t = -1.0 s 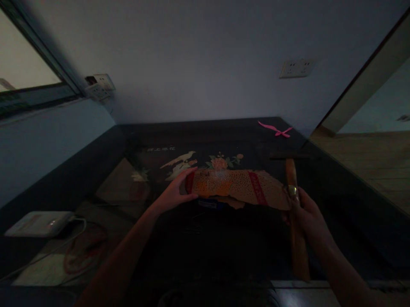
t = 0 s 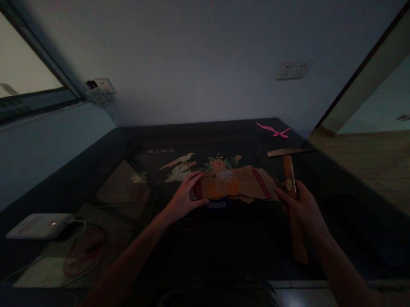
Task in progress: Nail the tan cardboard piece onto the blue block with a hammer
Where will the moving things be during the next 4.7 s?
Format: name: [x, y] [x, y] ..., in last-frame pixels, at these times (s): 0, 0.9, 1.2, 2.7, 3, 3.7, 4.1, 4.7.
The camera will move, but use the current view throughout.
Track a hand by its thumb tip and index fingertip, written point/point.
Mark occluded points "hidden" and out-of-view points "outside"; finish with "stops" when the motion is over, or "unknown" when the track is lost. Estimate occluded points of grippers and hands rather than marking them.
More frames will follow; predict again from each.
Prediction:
wooden-handled hammer: [293, 197] [257, 191] [255, 191] stops
left hand: [207, 200]/[205, 174] [204, 201]/[206, 174] [206, 181]/[206, 173] stops
right hand: [275, 189]/[283, 188] [245, 196]/[236, 184] [245, 196]/[234, 185] [243, 194]/[233, 186] stops

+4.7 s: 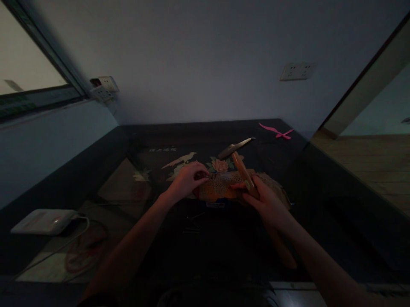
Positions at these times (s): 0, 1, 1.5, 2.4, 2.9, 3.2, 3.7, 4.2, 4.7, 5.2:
wooden-handled hammer: [255, 192] [254, 193] [254, 192] [255, 192] [256, 190] [270, 202] [310, 236] [314, 240] [292, 236] [287, 231]
small metal nail: hidden hidden hidden hidden hidden hidden hidden [203, 223] [206, 172] [221, 173]
left hand: [208, 178]/[209, 176] [207, 177]/[208, 178] [207, 177]/[208, 177] [207, 178]/[210, 176] [205, 175]/[208, 169] [191, 212]/[197, 210] [195, 210]/[195, 213] [195, 220]/[200, 221] [203, 174]/[208, 168] [220, 172]/[223, 166]
right hand: [245, 194]/[236, 188] [245, 195]/[236, 189] [245, 195]/[236, 189] [244, 194]/[237, 189] [246, 191]/[240, 187] [255, 203]/[247, 192] [287, 242]/[281, 234] [293, 244]/[292, 239] [275, 240]/[274, 237] [272, 235]/[271, 235]

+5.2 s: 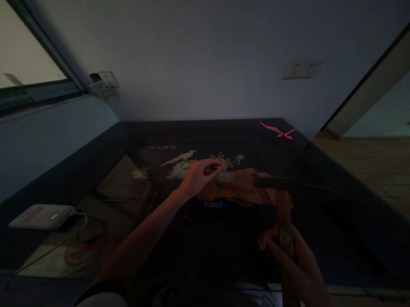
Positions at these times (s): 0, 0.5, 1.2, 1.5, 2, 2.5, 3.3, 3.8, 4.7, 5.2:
wooden-handled hammer: [284, 234] [283, 228] [279, 188] [259, 189] [260, 187] [261, 185] [262, 185] [261, 186] [257, 193] [257, 190]
small metal nail: [219, 172] [218, 175] [216, 177] [214, 180] [215, 178] stops
left hand: [218, 171]/[222, 166] [218, 173]/[223, 169] [218, 177]/[222, 167] [217, 177]/[219, 168] [217, 178]/[218, 169] [217, 178]/[219, 168] [218, 177]/[219, 170] [218, 178]/[218, 169] [218, 178]/[219, 171] [210, 177]/[214, 173]
right hand: [269, 237]/[268, 237] [267, 230]/[268, 229] [264, 197]/[269, 196] [253, 198]/[249, 193] [255, 196]/[246, 186] [256, 195]/[249, 185] [256, 197]/[246, 186] [257, 196]/[247, 186] [256, 200]/[246, 192] [252, 196]/[244, 189]

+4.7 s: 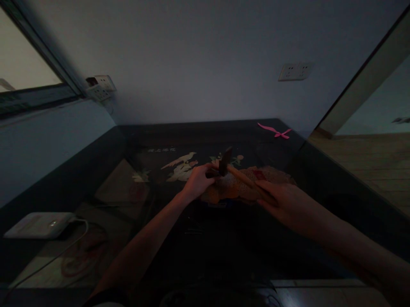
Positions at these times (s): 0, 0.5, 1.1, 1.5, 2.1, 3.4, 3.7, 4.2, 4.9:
wooden-handled hammer: [260, 192] [260, 188] [258, 190] [257, 190] [273, 196] [290, 230] stops
small metal nail: hidden hidden hidden hidden hidden hidden [195, 217] [197, 201] [226, 172]
left hand: [220, 178]/[222, 171] [213, 177]/[217, 174] [213, 176]/[214, 174] [213, 177]/[214, 175] [212, 176]/[214, 171] [193, 218]/[194, 219] [190, 215]/[192, 216] [195, 198]/[193, 192] [225, 171]/[226, 168]
right hand: [259, 198]/[250, 191] [256, 194]/[247, 188] [252, 195]/[246, 190] [250, 196]/[244, 190] [264, 204]/[255, 190] [279, 235]/[273, 221] [279, 235]/[273, 218] [277, 233]/[272, 218] [279, 232]/[274, 218]

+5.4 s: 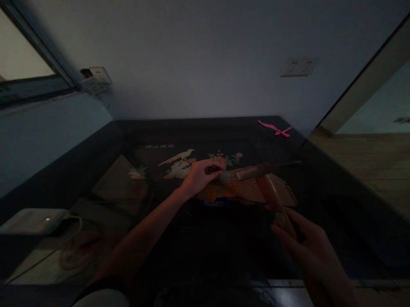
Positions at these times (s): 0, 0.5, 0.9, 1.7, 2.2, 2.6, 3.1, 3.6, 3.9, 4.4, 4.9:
wooden-handled hammer: [282, 217] [272, 187] [264, 193] [262, 189] [261, 192] [260, 191] [263, 187] [263, 191] [265, 190] [265, 192] [278, 218]
left hand: [221, 173]/[223, 171] [222, 176]/[224, 172] [222, 176]/[222, 174] [221, 177]/[222, 176] [221, 177]/[222, 175] [221, 176]/[222, 175] [220, 176]/[222, 175] [220, 176]/[222, 175] [221, 176]/[222, 175] [221, 176]/[222, 175] [206, 171]/[210, 161]
right hand: [270, 224]/[265, 210] [263, 195]/[252, 180] [260, 200]/[250, 188] [260, 197]/[247, 183] [263, 198]/[250, 184] [262, 197]/[249, 187] [262, 196]/[249, 185] [261, 200]/[249, 185] [262, 199]/[250, 187] [263, 200]/[252, 189] [265, 225]/[259, 208]

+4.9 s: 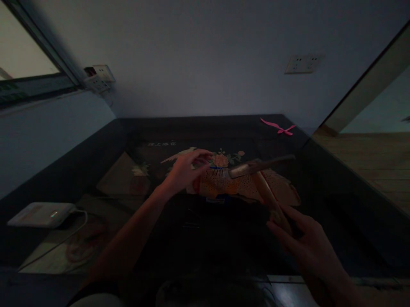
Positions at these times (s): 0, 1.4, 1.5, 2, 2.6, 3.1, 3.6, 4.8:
wooden-handled hammer: [279, 214] [287, 228] [287, 229] [284, 222] [278, 200] [273, 198] [266, 183] [262, 185]
small metal nail: hidden [223, 164] [227, 166] [226, 172] stops
left hand: [208, 168]/[212, 158] [221, 165]/[222, 164] [225, 164]/[227, 163] [226, 171]/[227, 170] [227, 172]/[228, 171] [223, 171]/[224, 169] stops
right hand: [266, 221]/[261, 205] [276, 238]/[271, 219] [277, 238]/[270, 219] [274, 230]/[268, 213] [267, 205]/[264, 191] [264, 202]/[257, 191] [261, 194]/[248, 178] [261, 194]/[248, 180]

